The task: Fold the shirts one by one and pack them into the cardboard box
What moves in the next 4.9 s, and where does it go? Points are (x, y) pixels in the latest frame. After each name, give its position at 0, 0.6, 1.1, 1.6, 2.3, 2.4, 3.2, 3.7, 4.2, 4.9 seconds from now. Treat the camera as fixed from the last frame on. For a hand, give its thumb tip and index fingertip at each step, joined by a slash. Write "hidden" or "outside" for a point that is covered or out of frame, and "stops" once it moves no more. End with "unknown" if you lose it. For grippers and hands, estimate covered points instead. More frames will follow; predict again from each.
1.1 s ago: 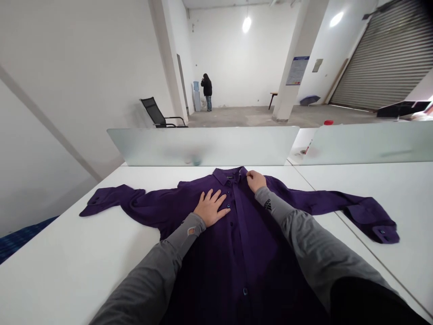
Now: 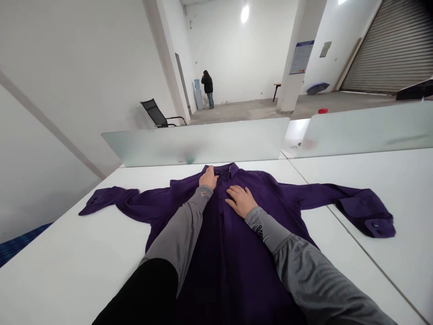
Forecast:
purple button-up shirt: (223, 235) (223, 244) (227, 244) (228, 240) (231, 247) (231, 244) (228, 238) (224, 259) (224, 259) (224, 268)
left hand: (217, 175)/(215, 170) (219, 195)/(218, 196) (219, 192)/(219, 192) (221, 193)/(220, 194) (219, 192)/(223, 193) (220, 192)/(223, 193) (219, 194)/(222, 193) (233, 272)/(231, 244) outside outside
right hand: (226, 198)/(226, 192) (229, 202)/(228, 203) (229, 199)/(229, 202) (226, 202)/(224, 196) (225, 205)/(221, 197) (224, 210)/(221, 201) (221, 288)/(231, 275) outside outside outside

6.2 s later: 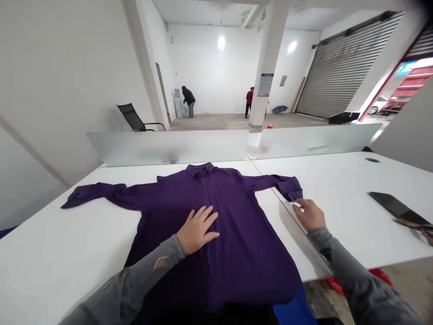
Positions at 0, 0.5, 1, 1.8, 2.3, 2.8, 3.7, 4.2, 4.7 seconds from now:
left hand: (217, 235)/(218, 215) (233, 195)/(230, 185) (237, 202)/(238, 191) (122, 200)/(123, 202) unknown

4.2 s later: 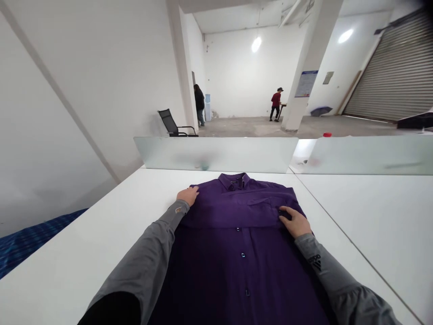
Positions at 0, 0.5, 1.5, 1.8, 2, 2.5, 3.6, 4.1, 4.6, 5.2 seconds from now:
purple button-up shirt: (240, 238) (241, 244) (241, 244) (241, 244) (243, 246) (247, 276) (239, 213) (242, 267) (237, 258) (237, 258)
left hand: (197, 191)/(197, 188) (202, 197)/(199, 192) outside outside outside outside (195, 242)/(208, 230) outside/(201, 297) (246, 233)/(244, 215) (204, 294)/(208, 268)
right hand: (282, 215)/(281, 208) (274, 214)/(273, 204) outside outside outside outside (297, 246)/(279, 227) outside/(309, 290) (270, 233)/(269, 216) (269, 232)/(266, 218)

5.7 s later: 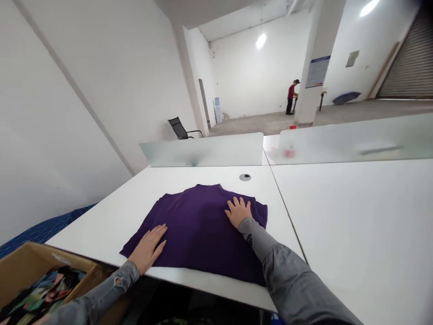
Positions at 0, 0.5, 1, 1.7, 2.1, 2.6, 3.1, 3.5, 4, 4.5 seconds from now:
purple button-up shirt: (202, 229) (202, 229) (202, 229) (202, 229) (202, 229) (204, 223) (196, 218) (177, 216) (182, 229) (196, 232)
left hand: (163, 242)/(167, 229) (164, 240)/(167, 226) (162, 241)/(167, 227) (162, 243)/(166, 229) (164, 241)/(168, 227) (165, 237)/(169, 225) (192, 239)/(196, 222) (164, 272)/(168, 255) (142, 271)/(149, 265) (147, 226)/(143, 214)

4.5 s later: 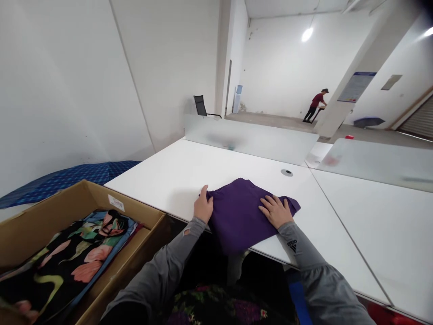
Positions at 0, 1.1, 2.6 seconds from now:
purple button-up shirt: (244, 213) (242, 212) (82, 243)
left hand: (211, 197)/(206, 185) (212, 236)/(211, 231) (102, 220)/(91, 219)
right hand: (261, 205)/(260, 197) (260, 210)/(264, 205) (183, 205)/(181, 201)

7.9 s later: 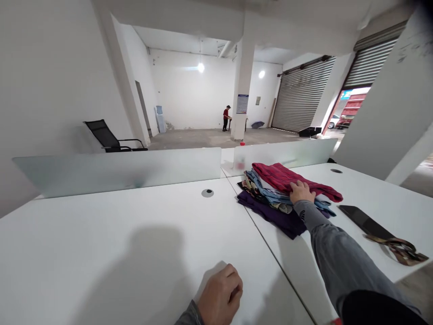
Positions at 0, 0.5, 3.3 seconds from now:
red plaid shirt: (291, 181) (221, 217) outside
left hand: (233, 292)/(241, 296) (203, 242)/(197, 222) outside
right hand: (294, 187)/(290, 184) (234, 231)/(230, 223) (205, 138)/(207, 140)

